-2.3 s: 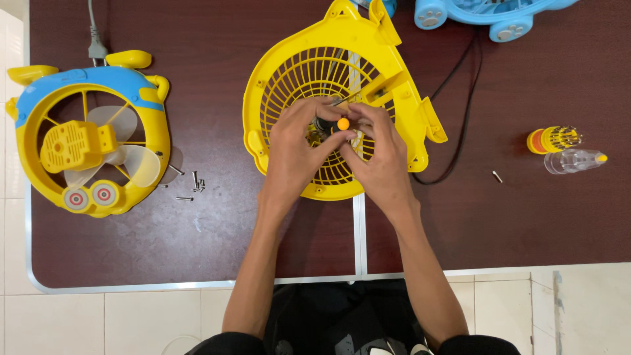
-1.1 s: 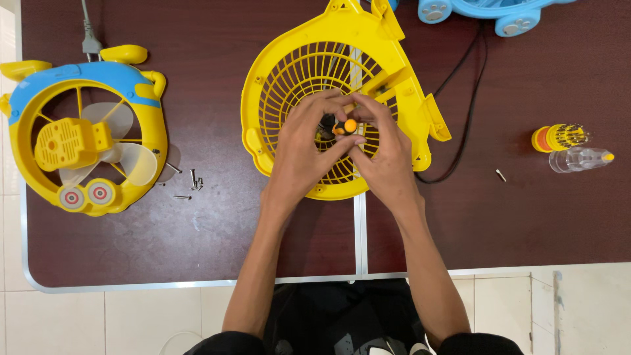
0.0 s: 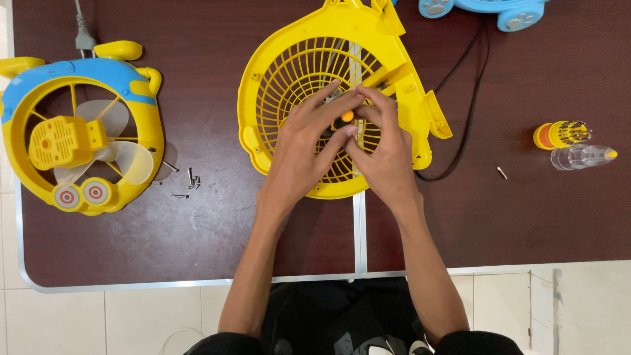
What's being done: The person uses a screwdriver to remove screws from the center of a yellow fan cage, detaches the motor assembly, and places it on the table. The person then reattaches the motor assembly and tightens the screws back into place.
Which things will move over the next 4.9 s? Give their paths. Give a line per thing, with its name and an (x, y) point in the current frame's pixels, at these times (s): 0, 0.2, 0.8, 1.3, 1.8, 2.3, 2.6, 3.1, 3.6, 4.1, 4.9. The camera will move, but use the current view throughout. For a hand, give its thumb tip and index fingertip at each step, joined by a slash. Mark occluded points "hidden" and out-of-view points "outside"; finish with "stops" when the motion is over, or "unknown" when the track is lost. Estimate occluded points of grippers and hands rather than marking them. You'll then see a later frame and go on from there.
black and orange screwdriver: (342, 120) (347, 123) (348, 121) (373, 109) (377, 112) (370, 115) (372, 115) stops
left hand: (355, 132)/(355, 98) (359, 134)/(355, 109) (364, 131)/(346, 110) (322, 125)/(335, 113) (328, 129)/(330, 127) (330, 128)/(329, 115) (330, 131)/(325, 114) (331, 128)/(324, 113) (327, 122)/(331, 110) (321, 129)/(332, 121) (330, 131)/(329, 121)
right hand: (343, 132)/(361, 90) (343, 138)/(359, 93) (341, 132)/(353, 95) (367, 116)/(384, 87) (371, 120)/(387, 92) (364, 123)/(381, 97) (367, 121)/(384, 95) (367, 122)/(383, 96) (370, 121)/(388, 95) stops

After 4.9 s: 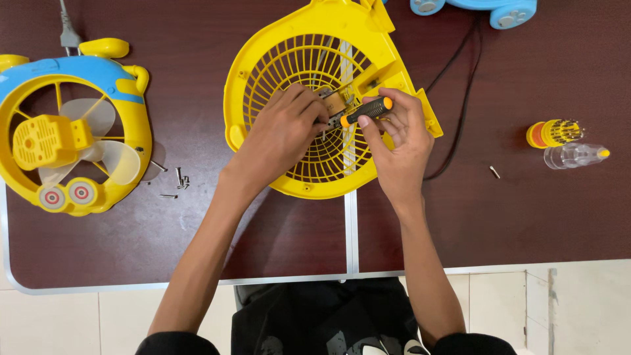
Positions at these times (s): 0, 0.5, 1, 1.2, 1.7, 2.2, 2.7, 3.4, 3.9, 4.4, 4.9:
black and orange screwdriver: (367, 111) (298, 124) (174, 171) (163, 181) (163, 183) (197, 153) (331, 111) (370, 110) (370, 108) (362, 109) (270, 140)
long silver screw: hidden (261, 128) (169, 176) (173, 184) stops
black motor bearing bracket: (315, 119) (315, 119) (315, 119) (315, 119) (315, 119) (315, 119) (315, 119) (322, 117) (323, 118) (310, 115) (227, 139)
left hand: (322, 130)/(322, 119) (243, 137)/(242, 127) (142, 185)/(134, 176) (147, 191)/(142, 184) (154, 189)/(149, 187) (170, 170)/(163, 165) (273, 138)/(273, 126) (323, 142)/(314, 94) (328, 140)/(321, 82) (320, 138)/(305, 73) (240, 168)/(199, 111)
right hand: (363, 119)/(381, 92) (300, 131)/(315, 98) (179, 178)/(175, 149) (167, 189)/(156, 163) (166, 190)/(154, 164) (203, 162)/(201, 129) (332, 116)/(351, 88) (366, 116)/(384, 93) (366, 113)/(383, 91) (362, 114)/(383, 89) (270, 141)/(282, 108)

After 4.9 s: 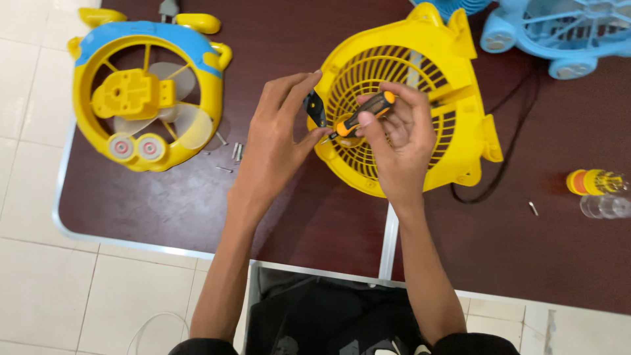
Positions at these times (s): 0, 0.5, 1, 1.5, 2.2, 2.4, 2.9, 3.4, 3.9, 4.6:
black and orange screwdriver: (365, 113) (259, 151) (236, 165) (224, 172) (212, 174) (219, 166) (309, 122) (448, 102) (447, 108) (441, 108)
black motor bearing bracket: (315, 108) (244, 140) (233, 159) (218, 172) (207, 183) (205, 181) (198, 177) stops
left hand: (327, 135)/(319, 72) (251, 162)/(230, 117) (235, 178)/(217, 138) (222, 187)/(198, 156) (209, 193)/(186, 173) (212, 182)/(198, 165) (284, 140)/(278, 122) (385, 135)/(396, 104) (387, 117)/(395, 110) (394, 117)/(406, 107)
right hand: (365, 115)/(385, 86) (255, 156)/(255, 127) (232, 168)/(229, 145) (219, 175)/(216, 153) (205, 176)/(199, 154) (213, 168)/(210, 145) (304, 123)/(311, 90) (443, 98)/(460, 76) (441, 108)/(458, 85) (435, 108)/(451, 85)

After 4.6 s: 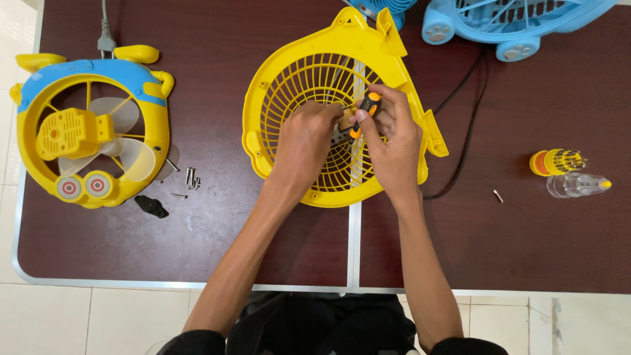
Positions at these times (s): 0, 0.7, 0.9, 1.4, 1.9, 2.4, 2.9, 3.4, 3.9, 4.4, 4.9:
black and orange screwdriver: (365, 113) (332, 129) (317, 130) (301, 142) (324, 145) (352, 145) (356, 144) (351, 148) (358, 149) (308, 181) (216, 220)
silver motor rotor with shaft: (322, 125) (307, 123) (289, 127) (277, 138) (301, 141) (326, 138) (328, 136) (325, 139) (333, 137) (280, 163) (192, 205)
small black washer: hidden hidden hidden hidden hidden hidden hidden (301, 140) (274, 139) (199, 157) (169, 201)
left hand: (327, 126)/(337, 115) (286, 117)/(287, 107) (265, 122)/(262, 114) (261, 145)/(258, 133) (287, 146)/(280, 138) (311, 143)/(304, 130) (307, 142)/(303, 131) (299, 147)/(297, 133) (273, 143)/(266, 133) (200, 161)/(188, 152) (169, 207)/(163, 199)
right hand: (359, 114)/(370, 89) (305, 139)/(313, 111) (289, 144)/(300, 116) (273, 154)/(277, 127) (298, 156)/(301, 127) (320, 155)/(327, 125) (324, 153)/(332, 124) (323, 156)/(329, 127) (329, 152)/(337, 125) (275, 179)/(280, 150) (187, 222)/(192, 195)

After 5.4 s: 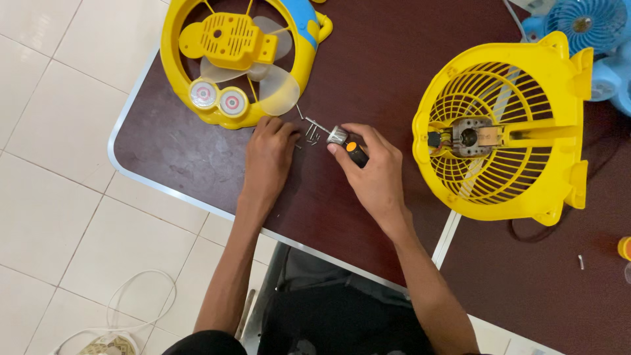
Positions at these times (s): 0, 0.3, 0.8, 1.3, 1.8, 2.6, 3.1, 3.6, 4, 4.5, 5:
black and orange screwdriver: (356, 153) (358, 151) (348, 149) (356, 141) (347, 137) (330, 132) (312, 134) (312, 137) (278, 153) (275, 153) (303, 140)
silver motor rotor with shaft: (338, 136) (340, 133) (324, 136) (315, 134) (315, 136) (276, 136) (271, 141) (271, 144) (265, 152) (264, 153) (256, 141)
small black washer: hidden hidden hidden (326, 132) (326, 133) (312, 127) (302, 129) hidden hidden hidden hidden
left hand: (296, 137)/(296, 130) (295, 136)/(296, 126) (308, 146)/(309, 128) (297, 141)/(298, 134) (297, 143)/(292, 135) (259, 146)/(252, 138) (252, 151)/(248, 142) (253, 153)/(249, 144) (244, 157)/(241, 151) (249, 156)/(245, 146) (262, 142)/(262, 131)
right hand: (331, 146)/(343, 128) (332, 143)/(346, 123) (322, 150)/(326, 123) (327, 137)/(326, 128) (325, 134)/(327, 129) (310, 131)/(314, 125) (300, 137)/(303, 127) (289, 138)/(289, 125) (258, 167)/(256, 141) (260, 167)/(265, 143) (285, 147)/(286, 127)

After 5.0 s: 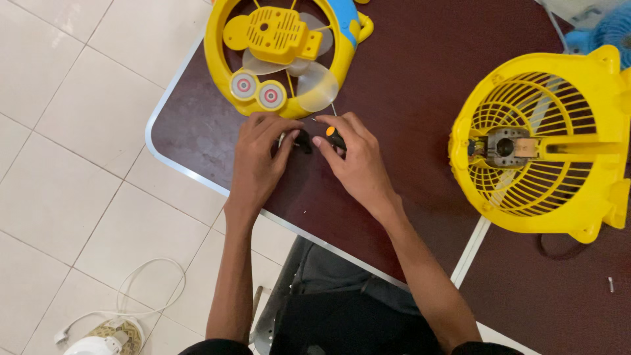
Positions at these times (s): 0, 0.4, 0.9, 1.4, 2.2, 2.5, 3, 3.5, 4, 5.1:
black and orange screwdriver: (335, 138) (444, 131) (564, 143) hidden hidden hidden (561, 137) (563, 140) hidden (526, 136)
metal motor stator with coil: (511, 147) (511, 147) (519, 138) (502, 136) (515, 138) (528, 135) (535, 136) (541, 137) (539, 135) (593, 145)
black motor bearing bracket: hidden hidden hidden hidden hidden (508, 137) (504, 138) (528, 134) (560, 114) (498, 118)
left hand: (296, 136)/(297, 125) (369, 127)/(378, 113) (524, 139)/(539, 126) (520, 134)/(534, 119) (496, 141)/(511, 122) (492, 141)/(497, 129) (490, 154)/(494, 131) (518, 140)/(517, 130) (530, 131)/(544, 116) (470, 143)/(489, 123)
right hand: (317, 143)/(319, 123) (419, 126)/(424, 99) (541, 133)/(555, 114) (510, 163)/(530, 113) (519, 163)/(537, 116) (525, 159)/(558, 108) (535, 164)/(557, 114) (536, 163)/(560, 114) (526, 161)/(550, 110) (498, 126)/(496, 108)

